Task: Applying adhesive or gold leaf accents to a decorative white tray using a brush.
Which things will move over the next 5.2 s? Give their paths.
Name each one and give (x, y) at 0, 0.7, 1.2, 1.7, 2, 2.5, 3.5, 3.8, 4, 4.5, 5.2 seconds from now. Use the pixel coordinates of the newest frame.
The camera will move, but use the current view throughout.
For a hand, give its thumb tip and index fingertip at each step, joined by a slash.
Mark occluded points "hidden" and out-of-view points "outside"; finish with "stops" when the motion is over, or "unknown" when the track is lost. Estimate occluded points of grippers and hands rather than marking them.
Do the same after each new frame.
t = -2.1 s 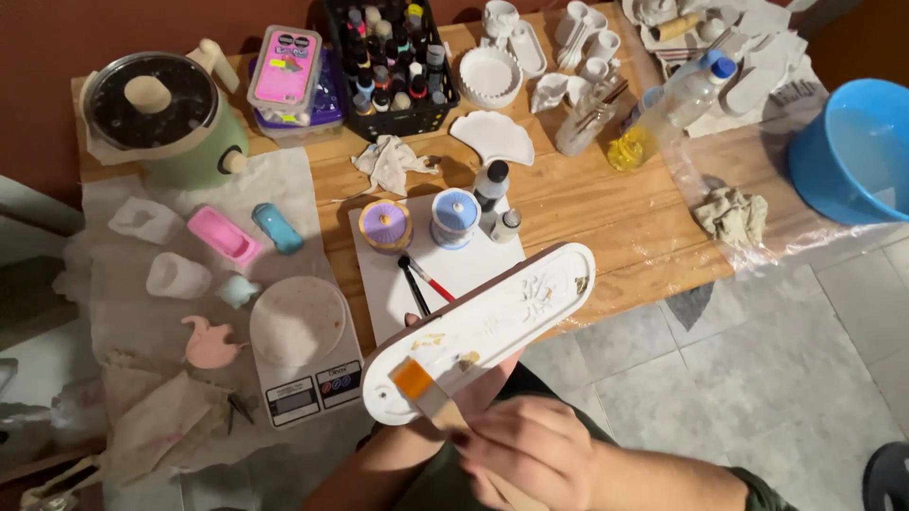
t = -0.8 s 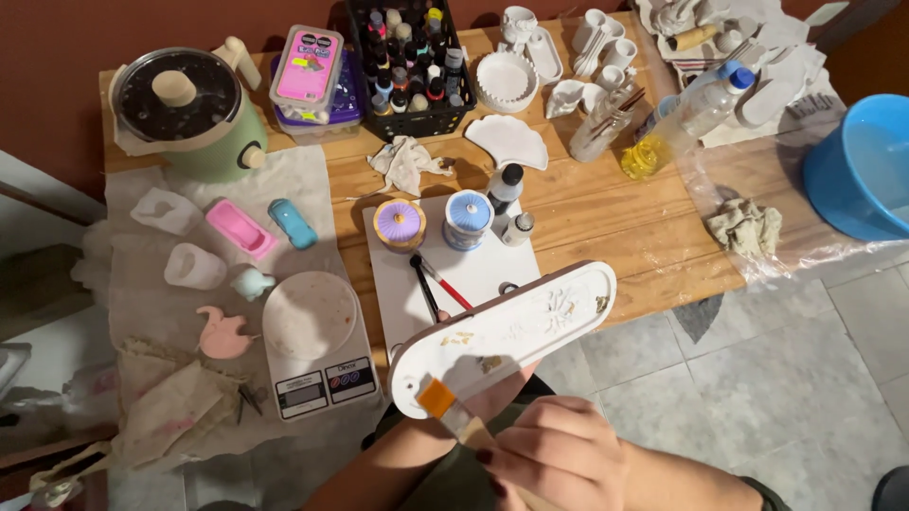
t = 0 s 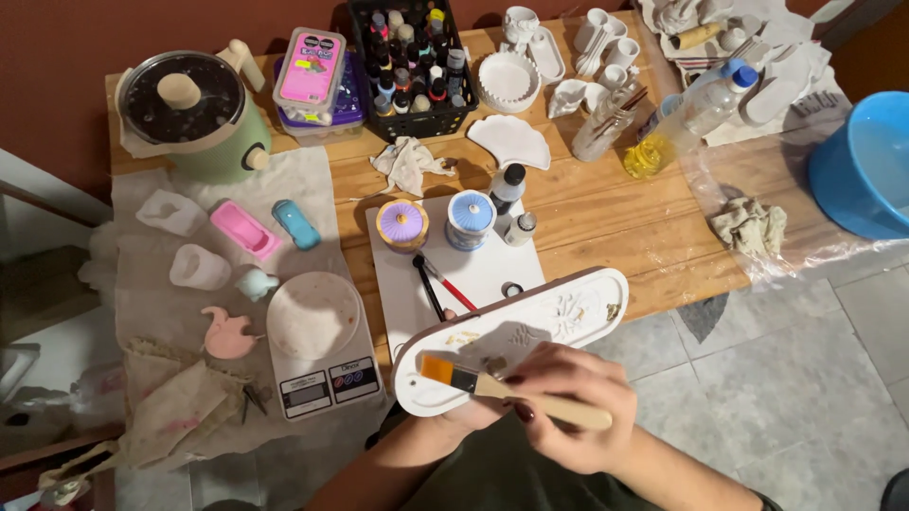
long white oval tray with gold accents: (511, 338) (503, 339) (494, 320) (476, 296) (486, 300) (497, 314) (474, 297) (478, 301) (489, 303) stops
flat wooden brush with orange bristles: (511, 393) (491, 363) (498, 381) (502, 369) (561, 368) (490, 431) (472, 423) (505, 350) (492, 360) (487, 353) (504, 348)
left hand: (445, 320)/(520, 313) (456, 329)/(513, 312) (447, 323)/(502, 310) (427, 296)/(471, 279) (419, 287)/(494, 257) (437, 295)/(489, 275) (423, 295)/(480, 273) (460, 325)/(485, 280) (486, 331)/(519, 295) (462, 319)/(488, 271) (426, 297)/(510, 279)
right hand: (525, 408)/(523, 384) (511, 373)/(499, 365) (509, 398)/(506, 379) (528, 368)/(517, 357) (576, 382)/(570, 364) (502, 453)/(510, 435) (480, 447)/(483, 426) (521, 357)/(506, 352) (525, 354)/(508, 356) (496, 356)/(483, 346) (510, 362)/(497, 357)

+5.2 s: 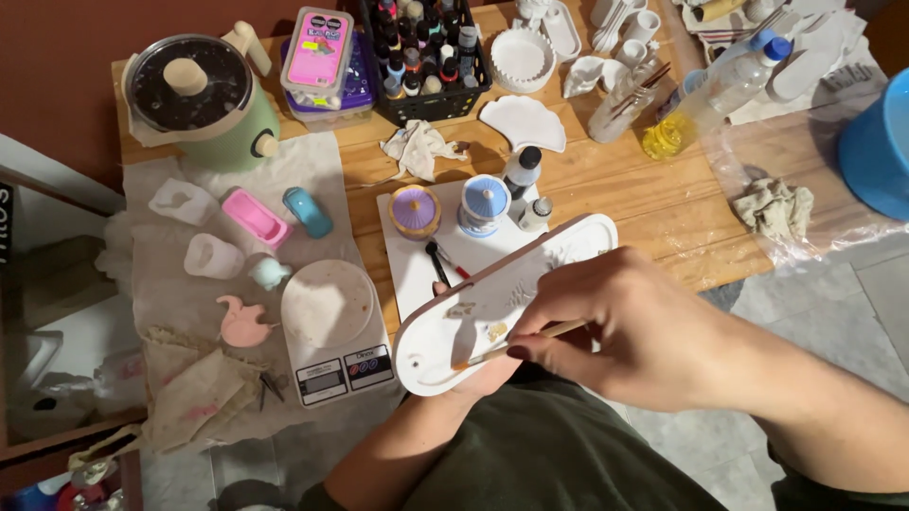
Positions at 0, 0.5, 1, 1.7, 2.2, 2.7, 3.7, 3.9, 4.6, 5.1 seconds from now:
long white oval tray with gold accents: (506, 302) (513, 315) (513, 314) (500, 309) (500, 314) (491, 318) (468, 325) (482, 327) (484, 327) (473, 328)
flat wooden brush with orange bristles: (523, 342) (505, 397) (500, 386) (540, 391) (616, 312) (669, 302) (627, 353) (594, 359) (648, 364) (629, 352)
left hand: (441, 289)/(526, 271) (437, 297)/(514, 276) (441, 300)/(513, 277) (428, 293)/(506, 275) (432, 301)/(504, 274) (415, 293)/(502, 262) (414, 306)/(456, 288) (412, 303)/(498, 277) (405, 299)/(498, 269) (405, 309)/(482, 284)
right hand: (529, 357)/(515, 352) (521, 417)/(532, 403) (507, 395)/(515, 385) (553, 400)/(558, 385) (613, 343)/(624, 339) (663, 320)/(671, 314) (617, 364)/(631, 355) (613, 368)/(623, 357) (649, 372)/(668, 360) (633, 369)/(649, 356)

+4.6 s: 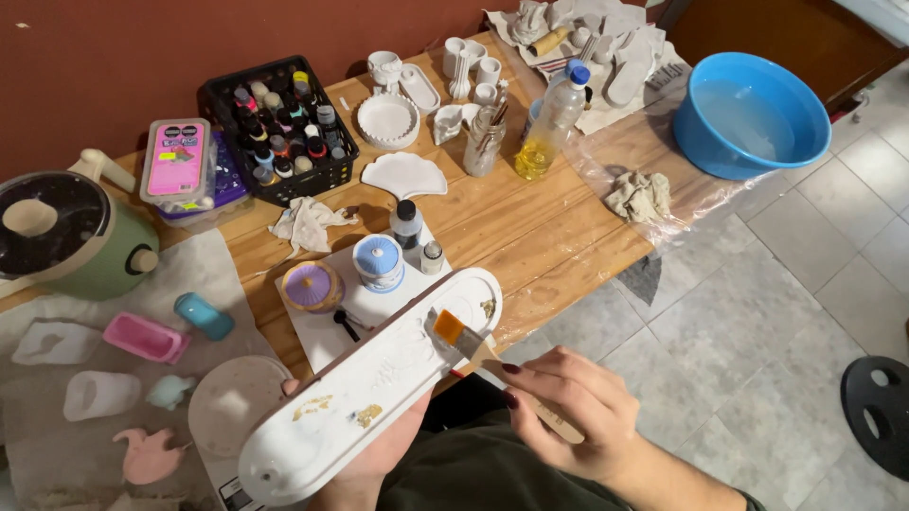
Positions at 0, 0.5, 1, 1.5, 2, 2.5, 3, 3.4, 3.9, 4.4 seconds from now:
flat wooden brush with orange bristles: (507, 379) (491, 372) (483, 381) (493, 390) (497, 379) (508, 377) (552, 350) (517, 382) (508, 367) (591, 338)
left hand: (287, 383)/(371, 326) (303, 389)/(375, 341) (383, 355)/(381, 333) (301, 387)/(366, 324) (418, 376)/(381, 336) (299, 381)/(379, 326) (286, 373)/(372, 321) (284, 369)/(376, 318) (282, 370)/(368, 319) (279, 356)/(352, 322)
right hand: (513, 385)/(520, 371) (500, 387)/(504, 372) (494, 393)/(497, 378) (499, 397)/(500, 384) (507, 390)/(507, 378) (513, 387)/(511, 378) (553, 366)/(560, 350) (516, 383)/(528, 374) (499, 379)/(508, 370) (604, 329)/(600, 327)

